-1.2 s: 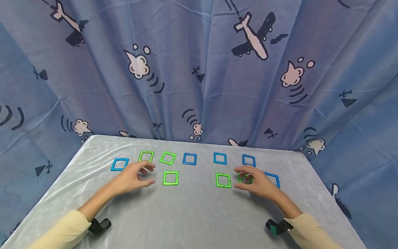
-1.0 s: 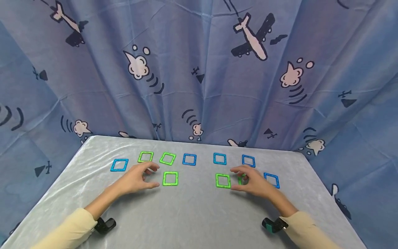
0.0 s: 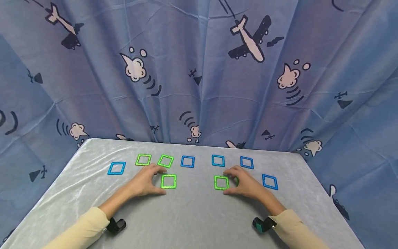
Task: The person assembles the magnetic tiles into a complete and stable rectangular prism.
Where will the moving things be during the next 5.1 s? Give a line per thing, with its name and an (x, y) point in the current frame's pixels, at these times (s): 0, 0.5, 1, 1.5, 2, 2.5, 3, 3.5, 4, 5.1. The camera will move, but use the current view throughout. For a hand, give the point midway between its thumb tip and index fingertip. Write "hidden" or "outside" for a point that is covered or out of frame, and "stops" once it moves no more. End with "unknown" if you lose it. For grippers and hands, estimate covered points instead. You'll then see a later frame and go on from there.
green square magnetic tile: (169, 181) (168, 181) (169, 181) (173, 181) (176, 180) (177, 180) (179, 181) (181, 180) (186, 181) (189, 183)
green square magnetic tile: (221, 183) (221, 183) (221, 182) (220, 182) (216, 181) (215, 181) (209, 181) (205, 181) stops
left hand: (174, 181) (173, 182) (173, 181) (177, 180) (179, 179) (181, 179) (183, 180) (185, 180) (190, 180) (192, 181)
right hand: (229, 183) (229, 184) (229, 183) (227, 183) (223, 182) (222, 182) (218, 182) (213, 182) stops

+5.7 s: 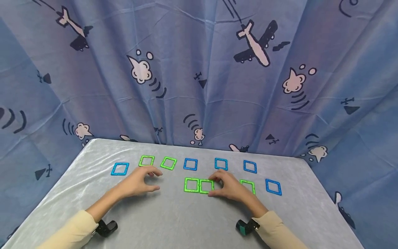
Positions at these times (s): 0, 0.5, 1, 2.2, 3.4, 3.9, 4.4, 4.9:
blue square magnetic tile: (120, 169) (120, 169) (120, 169) (119, 168) (119, 167) (128, 167) (135, 171) (143, 172)
left hand: (169, 181) (155, 178) (131, 172) (127, 172) (124, 163) (132, 163) (140, 167) (149, 166)

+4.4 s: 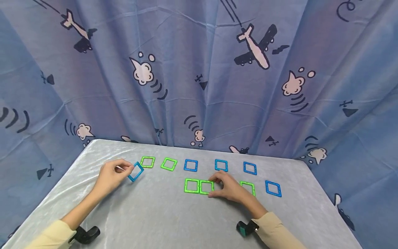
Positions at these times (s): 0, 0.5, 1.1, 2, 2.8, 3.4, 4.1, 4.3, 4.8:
blue square magnetic tile: (136, 172) (144, 172) (152, 175) (162, 179) (172, 179) (177, 179) (181, 180) stops
left hand: (141, 167) (150, 167) (157, 170) (167, 174) (178, 174) (183, 175) (185, 176) (187, 175) (190, 174)

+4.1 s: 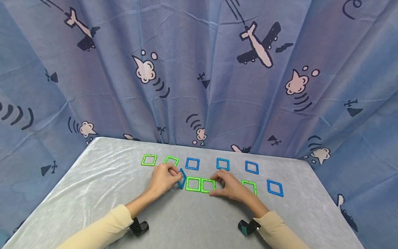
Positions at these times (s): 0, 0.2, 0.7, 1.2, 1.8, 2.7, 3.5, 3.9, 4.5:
left hand: (187, 174) (188, 174) (191, 172) (194, 173) stops
right hand: (216, 187) (216, 187) (216, 187) (216, 187) (216, 187) (236, 185) (259, 188) (255, 192) (253, 192)

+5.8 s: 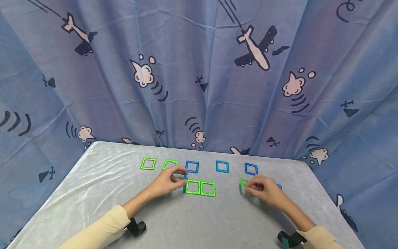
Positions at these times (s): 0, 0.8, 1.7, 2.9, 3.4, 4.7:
green square magnetic tile: (246, 185) (232, 181) (217, 186) (208, 190) (201, 192) (193, 192)
right hand: (251, 189) (240, 183) (225, 182) (213, 187) (207, 188) (197, 188)

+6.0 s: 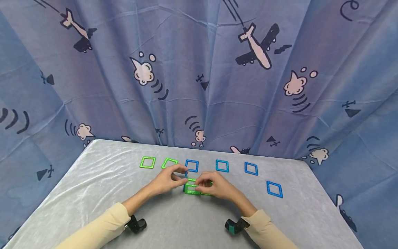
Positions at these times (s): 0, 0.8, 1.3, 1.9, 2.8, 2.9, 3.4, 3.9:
right hand: (202, 187) (201, 188) (201, 188) (205, 188) (249, 189) (254, 189) (272, 189) (282, 188)

